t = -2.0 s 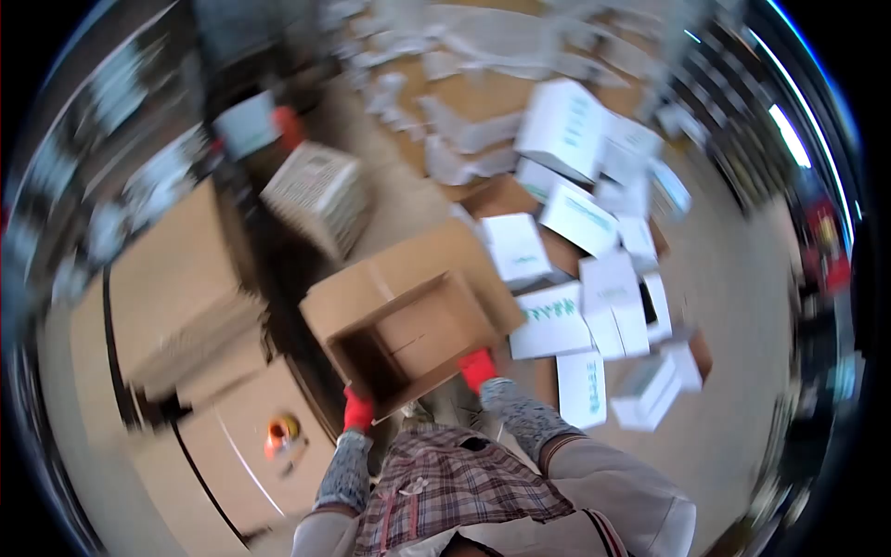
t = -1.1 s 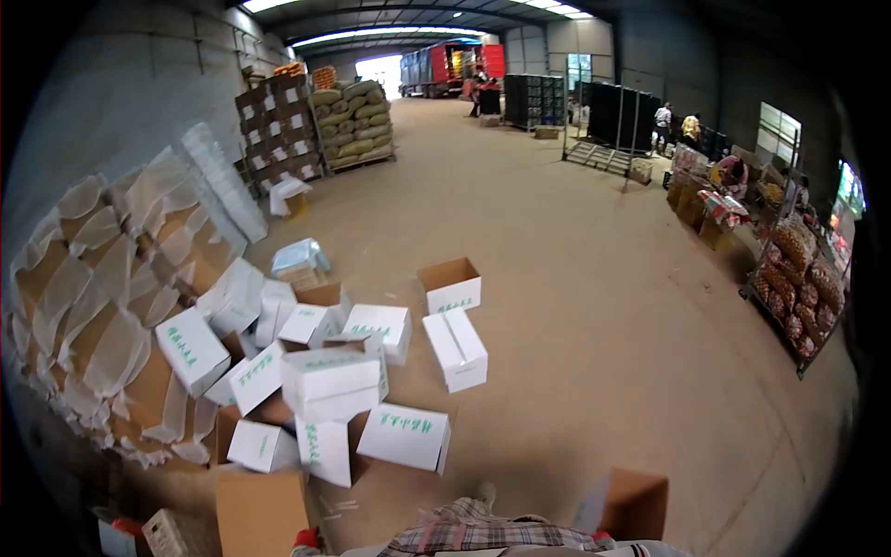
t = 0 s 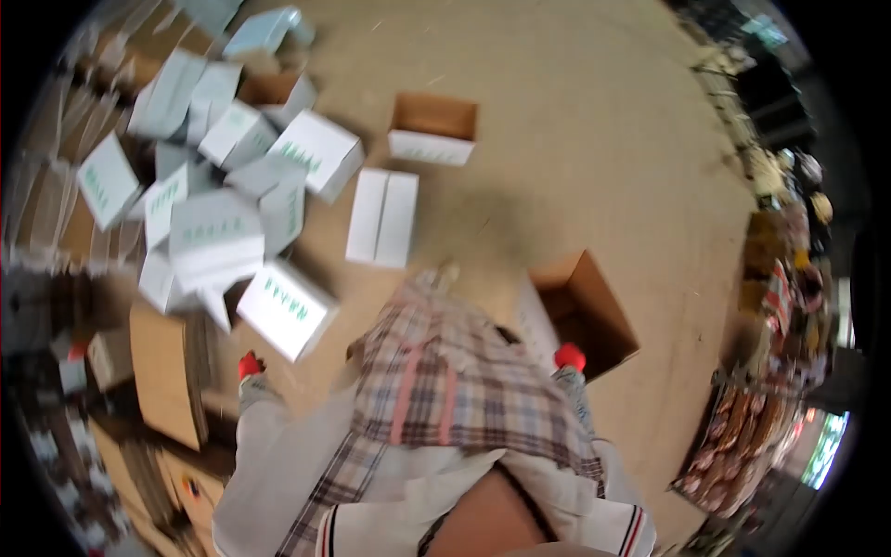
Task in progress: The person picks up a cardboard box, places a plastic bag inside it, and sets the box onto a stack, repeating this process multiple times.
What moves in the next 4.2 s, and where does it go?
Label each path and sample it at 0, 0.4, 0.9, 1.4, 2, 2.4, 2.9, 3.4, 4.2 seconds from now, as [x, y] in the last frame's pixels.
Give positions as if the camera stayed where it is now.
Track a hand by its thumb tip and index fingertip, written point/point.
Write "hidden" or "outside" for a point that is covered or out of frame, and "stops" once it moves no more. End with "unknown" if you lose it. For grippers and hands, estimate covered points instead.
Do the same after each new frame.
white cardboard box with green print: [574, 317] [579, 213] [573, 145] [515, 68] outside [313, 39] [326, 61] [334, 65] [334, 65]
left hand: [253, 346]/[261, 350] [424, 195]/[420, 201] [351, 310]/[361, 313] [331, 98]/[333, 100] [378, 130]/[382, 145] [337, 31]/[336, 49] [355, 52]/[356, 58] [249, 35]/[242, 47] [268, 18]/[273, 27]
right hand: [558, 353]/[560, 353] [589, 247]/[590, 248] [577, 162]/[579, 161] [532, 74]/[531, 78] outside outside/[339, 1] outside [256, 19]/[261, 19] [237, 21]/[236, 22]

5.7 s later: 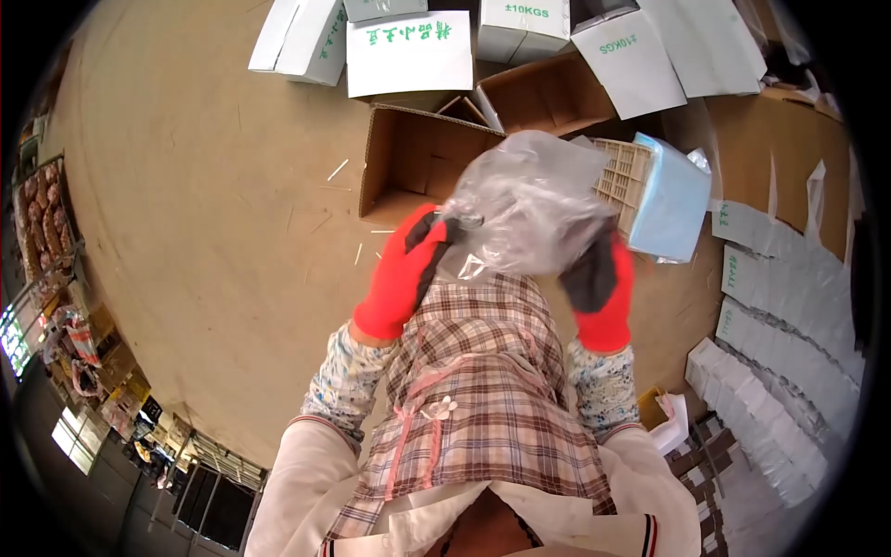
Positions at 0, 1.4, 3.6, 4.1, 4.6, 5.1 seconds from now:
white cardboard box with green print: [418, 164] [418, 164] [353, 276] [328, 290] [433, 202] [380, 206]
white cardboard box with green print: [459, 109] [459, 109] [459, 109] [367, 154] [326, 194] [347, 186]
clear plastic bag: [526, 206] [444, 202] [367, 270] [329, 291] [500, 175] [367, 193]
left hand: [430, 226]/[448, 212] [412, 288]/[427, 268] [366, 347]/[357, 330] [361, 302]/[360, 301] [430, 202]/[428, 200] [425, 203]/[426, 198]
right hand: [618, 229]/[609, 206] [468, 183]/[472, 158] [454, 190]/[439, 172] [427, 213]/[427, 204] [373, 208]/[366, 199] [389, 199]/[380, 195]

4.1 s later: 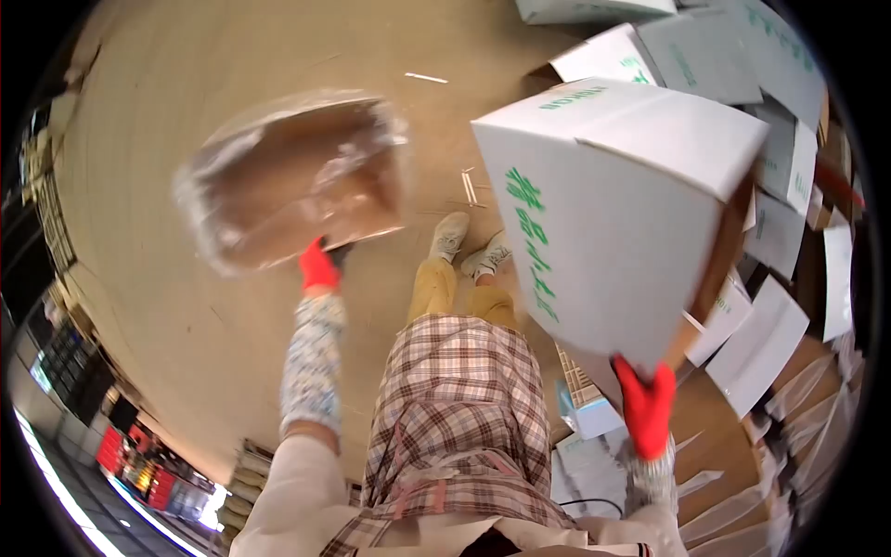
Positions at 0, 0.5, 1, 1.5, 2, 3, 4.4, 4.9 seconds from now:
white cardboard box with green print: [299, 184] [476, 216] [433, 163] [506, 191] [605, 239] [605, 239] hidden hidden
white cardboard box with green print: [620, 216] [484, 136] [521, 167] [532, 207] [548, 189] stops
clear plastic bag: [295, 181] [545, 258] [426, 132] [476, 129] [526, 129] stops
clear plastic bag: hidden hidden hidden hidden [636, 396] [670, 426] [583, 207] [520, 241]
left hand: [330, 243]/[327, 237] [495, 228]/[489, 220] [493, 226]/[495, 220] [514, 193]/[495, 150] [607, 301]/[634, 281] [649, 397]/[642, 398] [334, 238]/[335, 204] [383, 269]/[377, 236]
right hand: [620, 365]/[624, 353] [538, 245]/[541, 226] [551, 251]/[547, 233] [532, 275]/[530, 268] [624, 399]/[621, 396] [621, 427]/[623, 422] [728, 342]/[730, 312] [623, 220]/[619, 199]

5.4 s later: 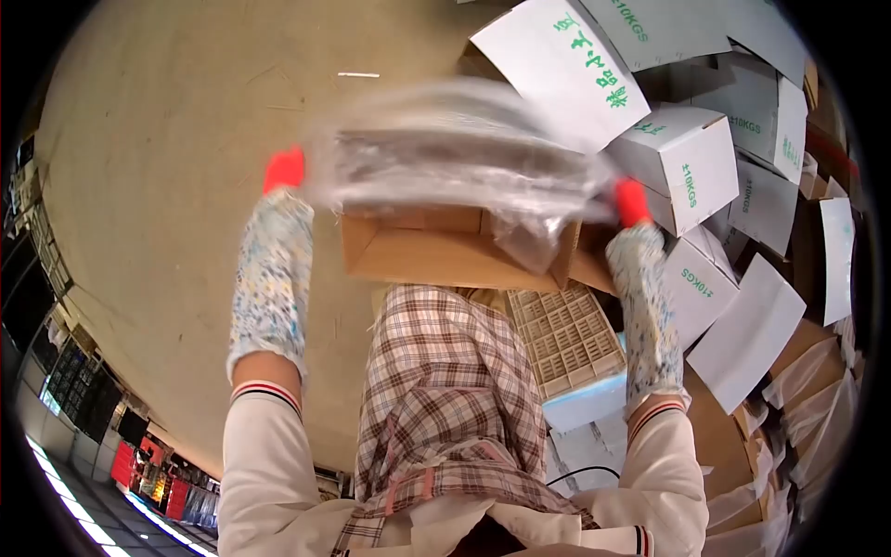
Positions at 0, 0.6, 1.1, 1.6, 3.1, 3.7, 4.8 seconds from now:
white cardboard box with green print: [459, 216] [442, 194] [421, 194] [407, 170] hidden [661, 323] hidden
white cardboard box with green print: [592, 258] [592, 258] [596, 235] [576, 377] [399, 106] stops
clear plastic bag: [459, 160] [445, 194] [429, 191] [395, 177] [697, 221] [697, 221] hidden
left hand: [297, 155]/[288, 160] [324, 254]/[338, 242] [394, 282]/[395, 259] [406, 248]/[417, 249] [655, 290]/[683, 264] [627, 398]/[630, 378] unknown
right hand: [609, 190]/[611, 190] [599, 244]/[595, 233] [574, 224]/[575, 223] [690, 457]/[715, 412] [639, 353]/[642, 347] [640, 403]/[635, 400] outside

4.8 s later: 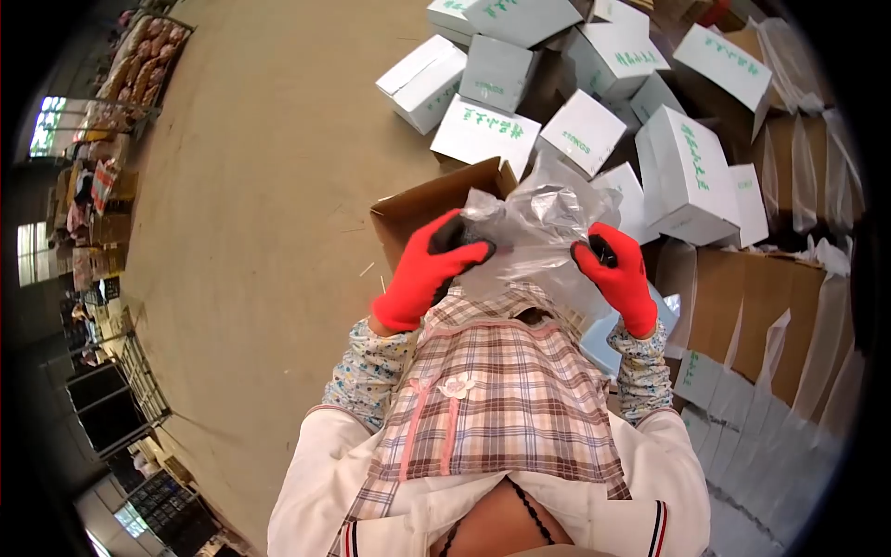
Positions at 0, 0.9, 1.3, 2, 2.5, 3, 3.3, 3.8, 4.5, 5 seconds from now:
white cardboard box with green print: [432, 209] [432, 209] [432, 209] [432, 209] [432, 209] [449, 242] [437, 261] [435, 222] [412, 220] [384, 239]
white cardboard box with green print: [746, 203] [746, 203] [746, 203] [746, 203] [746, 203] [746, 203] [746, 203] [720, 200] [557, 169] [426, 187]
clear plastic bag: [536, 230] [444, 268] [425, 234] [464, 231] [436, 212] [445, 233] [437, 241] [450, 192] [408, 217] [379, 238]
left hand: [483, 247]/[485, 223] [371, 231]/[367, 207] [303, 267]/[302, 248] [426, 283]/[430, 261] [336, 226]/[337, 229] [384, 319]/[383, 313] [367, 291]/[372, 291] [402, 262]/[385, 246] [456, 266]/[447, 245] [445, 257]/[436, 243]
right hand: [577, 249]/[588, 243] [432, 234]/[407, 185] [526, 170]/[510, 161] [463, 226]/[455, 215] [525, 150]/[523, 151] [532, 261]/[537, 244] [553, 214]/[561, 213] [676, 175]/[692, 170] [541, 199]/[519, 185] [389, 243]/[376, 239]

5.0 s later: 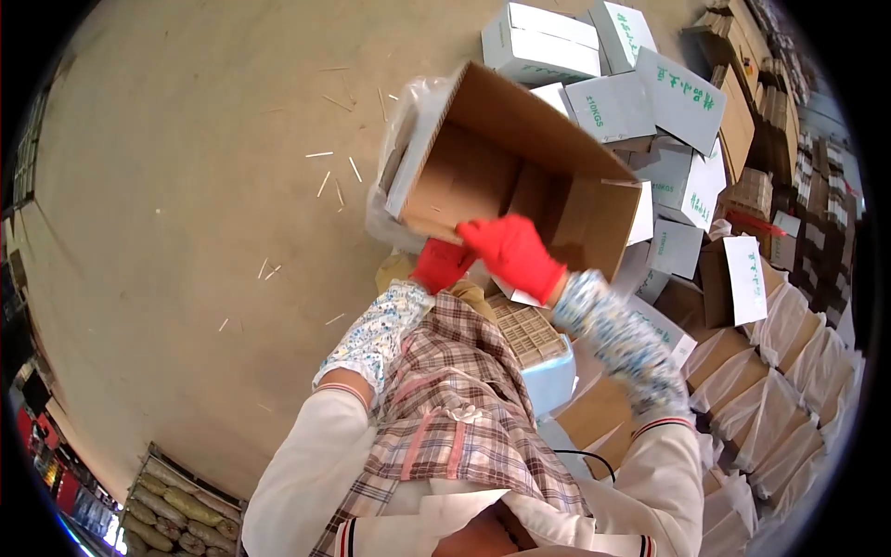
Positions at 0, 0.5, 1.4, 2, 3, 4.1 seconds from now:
white cardboard box with green print: [404, 174] [455, 198] [534, 241] [534, 241] hidden hidden
white cardboard box with green print: [515, 181] [497, 217] [524, 230] [510, 197] stops
clear plastic bag: [397, 167] [455, 195] [555, 252] [555, 252] hidden hidden
clear plastic bag: hidden hidden [554, 382] [571, 400] [626, 397] [515, 204]
left hand: [477, 266]/[477, 243] [465, 137]/[465, 109] [490, 291]/[499, 268] [558, 384]/[562, 370] [648, 355]/[648, 327] [306, 217]/[338, 179]
right hand: [476, 245]/[467, 227] [453, 284]/[452, 265] [547, 374]/[543, 378] [564, 425]/[561, 420] [663, 408]/[663, 398] [624, 349]/[618, 328]

